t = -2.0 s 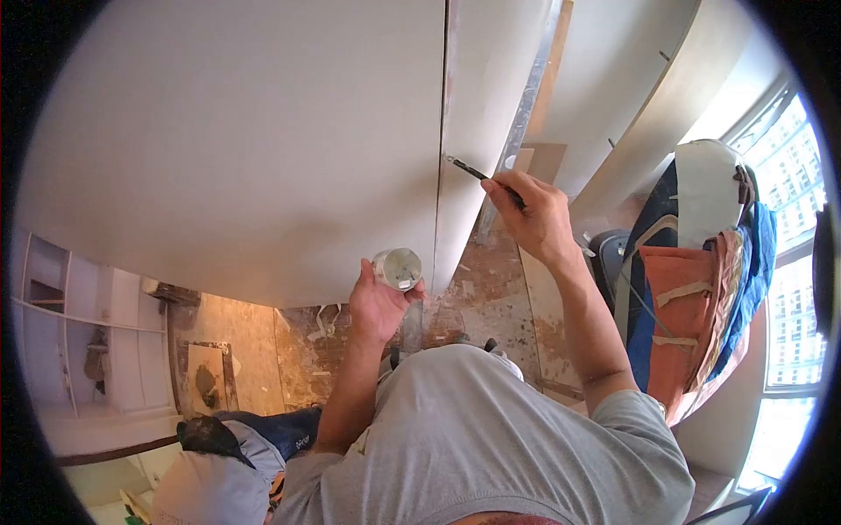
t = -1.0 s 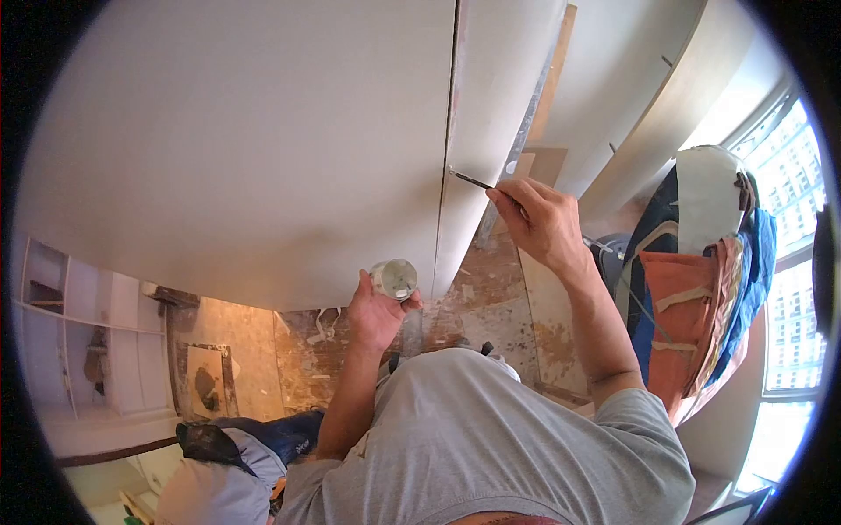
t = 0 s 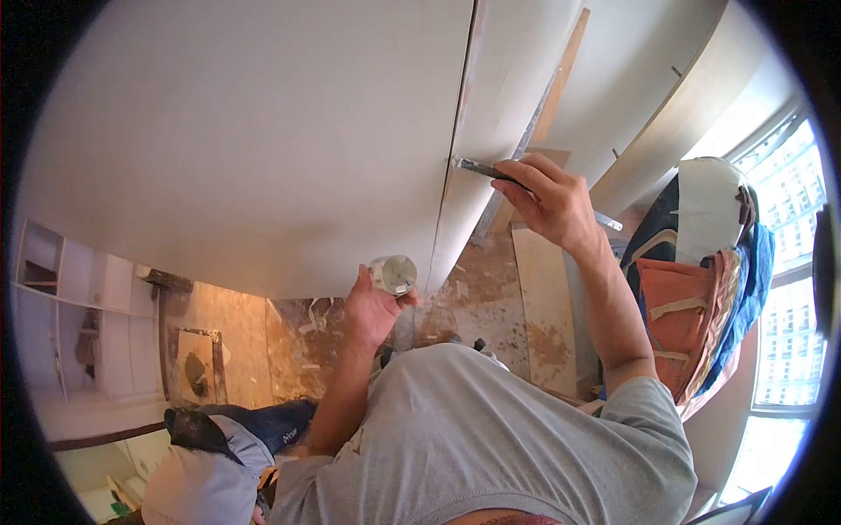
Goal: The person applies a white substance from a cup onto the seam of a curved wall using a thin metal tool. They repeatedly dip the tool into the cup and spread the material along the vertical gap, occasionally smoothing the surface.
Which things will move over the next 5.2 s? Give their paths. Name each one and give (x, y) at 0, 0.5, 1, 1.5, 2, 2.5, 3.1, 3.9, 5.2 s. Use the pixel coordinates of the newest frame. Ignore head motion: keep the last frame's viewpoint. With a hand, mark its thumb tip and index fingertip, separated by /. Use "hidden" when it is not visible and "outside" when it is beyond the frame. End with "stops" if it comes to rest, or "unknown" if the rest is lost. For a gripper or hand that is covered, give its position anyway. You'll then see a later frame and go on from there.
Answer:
white printed paper cup: (393, 274) (393, 275) (394, 277) (392, 276) (393, 277) (395, 278) (396, 281) (399, 283) (401, 295)
thin metal blade tool with black grip: (499, 175) (496, 176) (494, 172) (490, 170) (489, 175) (488, 182) (490, 178) (490, 172) (480, 184)
left hand: (351, 261)/(396, 258) (355, 264)/(396, 259) (357, 268)/(397, 261) (354, 268)/(395, 262) (356, 268)/(396, 262) (354, 269)/(398, 263) (355, 272)/(398, 267) (358, 274)/(400, 269) (361, 290)/(403, 280)
right hand: (501, 182)/(501, 164) (500, 184)/(498, 166) (498, 177)/(498, 162) (496, 176)/(497, 161) (496, 181)/(497, 168) (494, 187)/(494, 177) (493, 183)/(497, 176) (491, 177)/(497, 168) (481, 189)/(484, 178)

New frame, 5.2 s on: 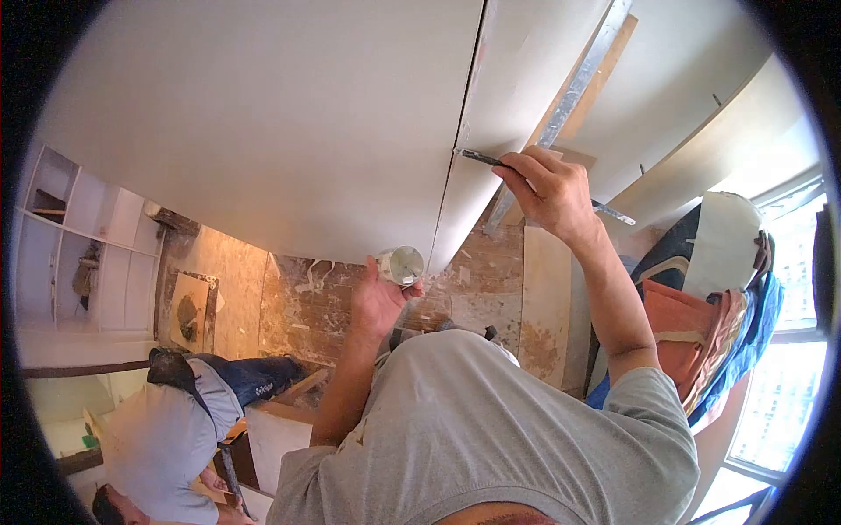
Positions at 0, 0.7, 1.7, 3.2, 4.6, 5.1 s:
white printed paper cup: (401, 265) (396, 264) (391, 268) (427, 233) (414, 233) (420, 230)
thin metal blade tool with black grip: (501, 163) (495, 164) (501, 146) (487, 232) (501, 247) (487, 233)
left hand: (361, 253)/(405, 250) (356, 251)/(401, 248) (353, 255)/(396, 250) (389, 217)/(424, 207) (372, 223)/(415, 219) (381, 217)/(423, 219)
right hand: (501, 167)/(506, 157) (494, 166)/(501, 161) (502, 149)/(510, 140) (494, 259)/(493, 238) (500, 262)/(484, 239) (488, 240)/(487, 227)

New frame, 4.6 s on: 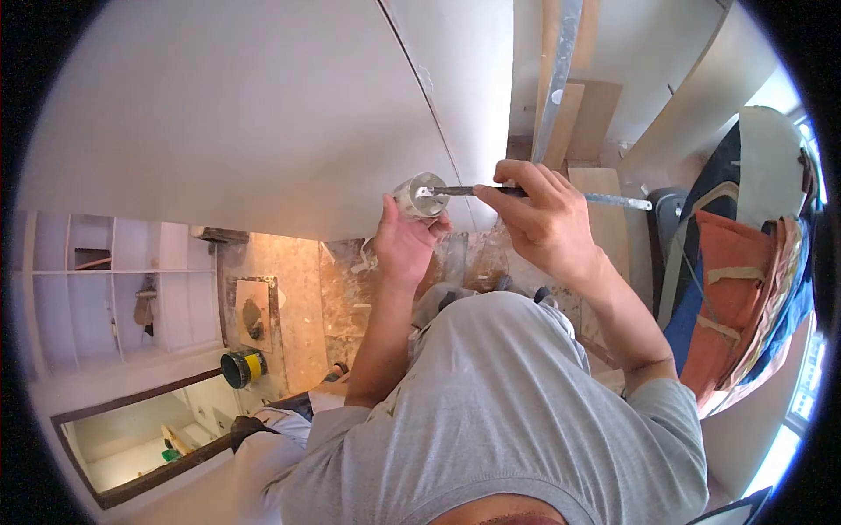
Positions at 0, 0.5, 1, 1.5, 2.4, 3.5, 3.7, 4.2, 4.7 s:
thin metal blade tool with black grip: (507, 192) (490, 180) (490, 115) (487, 109) stops
left hand: (376, 195)/(420, 181) (385, 188)/(430, 180) (387, 207)/(427, 200) (384, 208)/(424, 201) stops
right hand: (512, 209)/(484, 187) (493, 187)/(489, 173) (482, 114)/(494, 113) (477, 108)/(490, 108) stops

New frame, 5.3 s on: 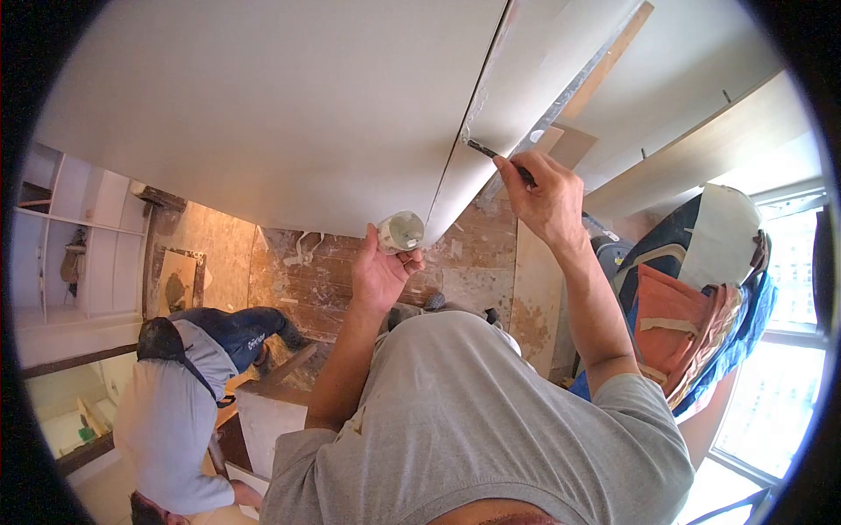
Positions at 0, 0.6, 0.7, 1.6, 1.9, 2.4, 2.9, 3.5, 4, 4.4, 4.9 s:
white printed paper cup: (401, 231) (400, 233) (400, 233) (399, 234) (398, 236) (398, 235) (387, 228) (394, 218) (385, 204) (378, 213) (362, 220)
thin metal blade tool with black grip: (506, 161) (503, 163) (503, 159) (499, 160) (498, 163) (502, 160) (500, 164) (503, 193) (518, 197) (573, 107) (614, 72)
left hand: (361, 223)/(403, 220) (360, 225)/(402, 223) (362, 226)/(403, 222) (360, 226)/(401, 224) (360, 227)/(402, 225) (361, 225)/(403, 224) (350, 229)/(393, 217) (367, 230)/(391, 189) (374, 230)/(374, 178) (362, 235)/(369, 183) (344, 235)/(357, 192)
right hand: (500, 159)/(514, 165) (497, 160)/(511, 170) (497, 158)/(510, 164) (492, 154)/(505, 163) (492, 160)/(504, 167) (495, 155)/(504, 159) (496, 171)/(495, 157) (502, 192)/(503, 183) (517, 204)/(517, 190) (574, 119)/(577, 88) (599, 69)/(583, 39)

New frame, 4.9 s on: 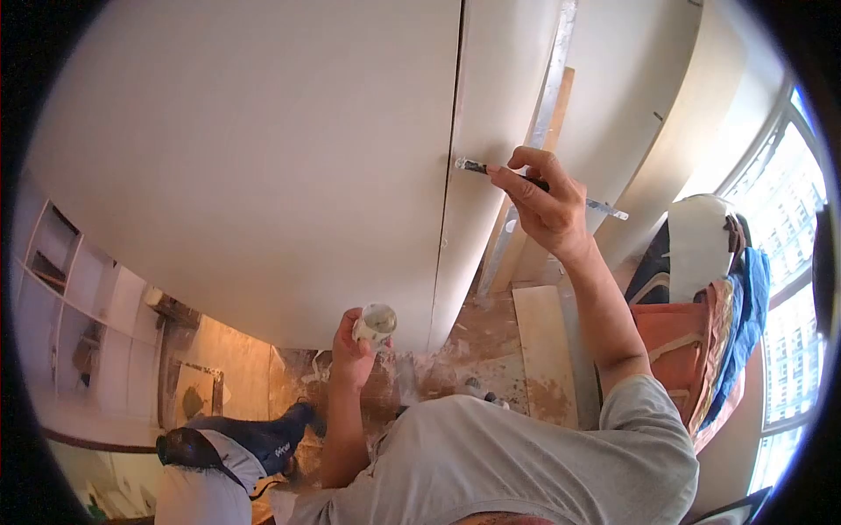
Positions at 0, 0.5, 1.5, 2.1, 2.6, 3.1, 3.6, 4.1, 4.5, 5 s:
white printed paper cup: (374, 325) (382, 317) (382, 315) (384, 317) (389, 316) stops
thin metal blade tool with black grip: (519, 179) (519, 168) (516, 177) (516, 177) (519, 177) (520, 173) (520, 171) (521, 172) (517, 187) (508, 204)
left hand: (363, 337)/(367, 306) (366, 331)/(374, 294) (366, 329)/(371, 298) (370, 333)/(374, 299) (374, 329)/(382, 298) stops
right hand: (512, 178)/(491, 167) (512, 171)/(489, 156) (508, 178)/(486, 164) (506, 180)/(485, 168) (504, 177)/(486, 169) (502, 172)/(486, 165) (503, 171)/(487, 161) (503, 172)/(488, 163) (499, 190)/(484, 182) (499, 206)/(484, 201)

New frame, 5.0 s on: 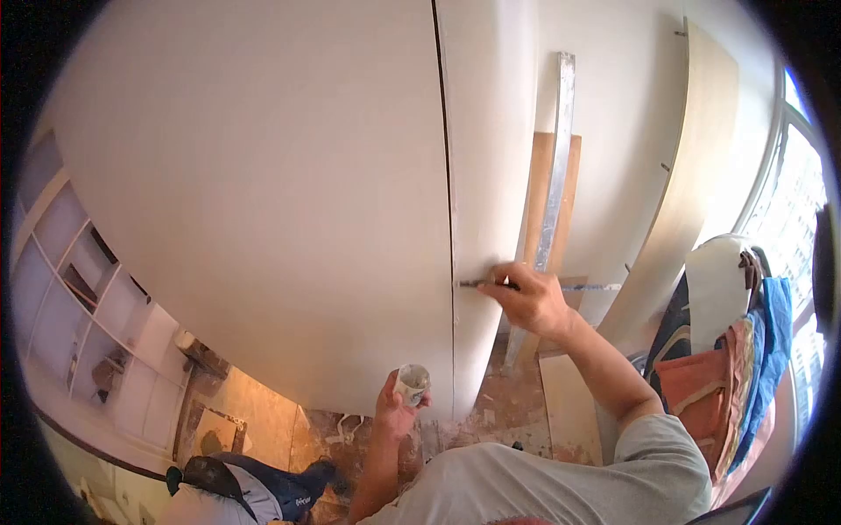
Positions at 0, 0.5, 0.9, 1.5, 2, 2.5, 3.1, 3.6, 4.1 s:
white printed paper cup: (411, 385) (402, 378) (391, 362) (381, 349) (390, 366) (394, 374) (412, 375) stops
thin metal blade tool with black grip: (509, 285) (497, 361) (522, 386) (503, 338) (504, 336) (504, 338) (492, 337) (508, 313) (506, 311)
left hand: (393, 393)/(407, 365) (394, 390)/(397, 362) (392, 378)/(395, 347) (388, 366)/(378, 332) (399, 384)/(386, 345) (408, 384)/(388, 349) (411, 386)/(411, 360) stops
right hand: (502, 287)/(487, 284) (491, 366)/(490, 359) (510, 385)/(511, 373) (501, 347)/(500, 334) (498, 341)/(501, 329) (497, 344)/(502, 331) (496, 336)/(494, 340) (502, 309)/(493, 312) (498, 306)/(486, 310)

